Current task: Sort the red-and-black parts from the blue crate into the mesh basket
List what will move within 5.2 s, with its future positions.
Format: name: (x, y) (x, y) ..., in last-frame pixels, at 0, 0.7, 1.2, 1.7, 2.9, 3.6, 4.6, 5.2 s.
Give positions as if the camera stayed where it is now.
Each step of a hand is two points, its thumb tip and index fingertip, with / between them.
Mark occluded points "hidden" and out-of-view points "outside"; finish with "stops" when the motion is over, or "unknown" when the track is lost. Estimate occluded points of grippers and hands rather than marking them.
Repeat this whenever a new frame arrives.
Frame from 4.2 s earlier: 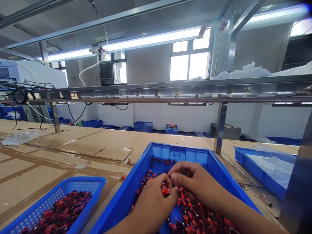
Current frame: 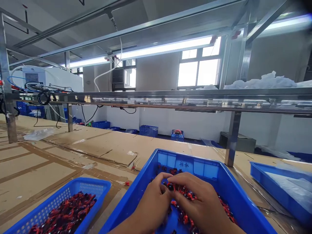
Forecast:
handful of red-and-black parts: (169, 187) (165, 200) (162, 198) hidden (167, 202) (164, 206) stops
handful of red-and-black parts: hidden hidden hidden hidden hidden hidden (169, 195) (181, 189)
left hand: (172, 190)/(173, 179) (165, 172)/(170, 179) (161, 168)/(169, 179) unknown
right hand: (174, 192)/(168, 186) (168, 204)/(165, 197) (173, 199)/(165, 191) (169, 197)/(168, 189) (167, 212)/(169, 211) (173, 204)/(169, 201) (167, 200)/(162, 192) (169, 189)/(171, 190)

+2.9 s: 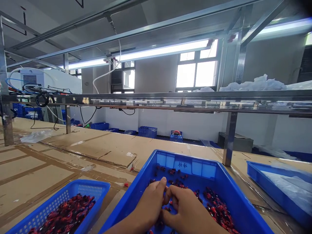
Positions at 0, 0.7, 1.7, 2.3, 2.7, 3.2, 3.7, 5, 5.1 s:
handful of red-and-black parts: (166, 201) (163, 206) (160, 205) (162, 204) (160, 199) (163, 203) (162, 198) stops
handful of red-and-black parts: hidden hidden (168, 194) (179, 188) (178, 185) (184, 187) (188, 189) (187, 187) (186, 182)
left hand: (167, 175)/(169, 194) (167, 184)/(168, 197) (162, 182)/(168, 192) (169, 172)/(172, 190) (166, 183)/(171, 183) (170, 174)/(175, 192) (171, 183)/(177, 184) (167, 170)/(172, 189) (165, 170)/(173, 188)
right hand: (166, 211)/(167, 210) (172, 203)/(167, 200) (165, 199)/(161, 191) (167, 189)/(170, 190) (176, 177)/(173, 182) (176, 172)/(186, 193) (179, 173)/(179, 181) (178, 184)/(173, 181) (181, 178)/(179, 181)

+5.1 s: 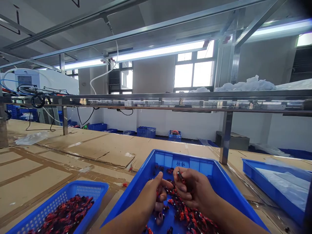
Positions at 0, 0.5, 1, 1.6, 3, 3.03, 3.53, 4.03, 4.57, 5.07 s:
handful of red-and-black parts: (159, 197) (156, 191) (157, 192) (157, 190) (164, 202) (163, 202) hidden hidden hidden (160, 205)
handful of red-and-black parts: (182, 180) hidden hidden (188, 188) hidden hidden (182, 186) (188, 188) (174, 188) (175, 187)
left hand: (163, 169)/(170, 186) (158, 166)/(166, 180) (158, 167)/(164, 179) (160, 166)/(166, 185) (162, 172)/(173, 189) (162, 172)/(174, 190) (171, 205)/(172, 189) (168, 187)/(172, 184) (165, 171)/(172, 191) (168, 198)/(170, 188)
right hand: (178, 176)/(176, 179) (158, 218)/(165, 210) (164, 206)/(167, 213) (184, 180)/(184, 188) (169, 202)/(162, 203) (169, 200)/(162, 201) (169, 189)/(169, 186) (179, 167)/(175, 178) (166, 191)/(162, 187) (170, 185)/(163, 177)

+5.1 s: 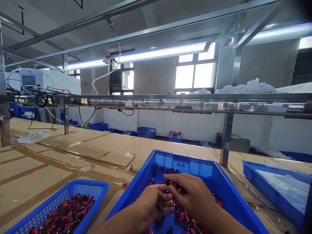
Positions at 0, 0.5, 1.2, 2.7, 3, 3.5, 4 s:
handful of red-and-black parts: (175, 187) hidden hidden (177, 197) (193, 168) (184, 188) (181, 205)
right hand: (170, 185)/(163, 177) (169, 199)/(160, 192) (164, 204)/(161, 203) (174, 196)/(170, 188) (186, 168)/(186, 162) (176, 169)/(176, 180) (171, 176)/(167, 193)

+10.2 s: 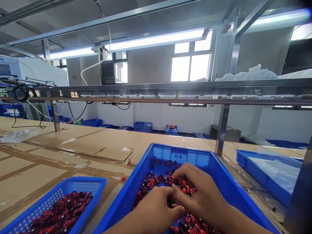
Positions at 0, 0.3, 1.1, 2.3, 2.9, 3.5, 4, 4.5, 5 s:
handful of red-and-black parts: (171, 201) (171, 192) (163, 195) (163, 196) (165, 202) (162, 196) (163, 196) (162, 196) (160, 199)
left hand: (183, 208)/(179, 210) (185, 194)/(179, 195) (171, 164)/(177, 177) (175, 169)/(177, 173) (179, 171)/(175, 187) (170, 175)/(174, 184) (171, 179)/(176, 179) (173, 173)/(176, 172) (171, 171)/(168, 190)
right hand: (178, 184)/(176, 182) (185, 166)/(184, 172) (176, 175)/(167, 172) (187, 162)/(184, 176) (179, 189)/(179, 191) (179, 180)/(180, 179) (181, 181)/(178, 179) (179, 166)/(183, 175) (177, 177)/(172, 173)

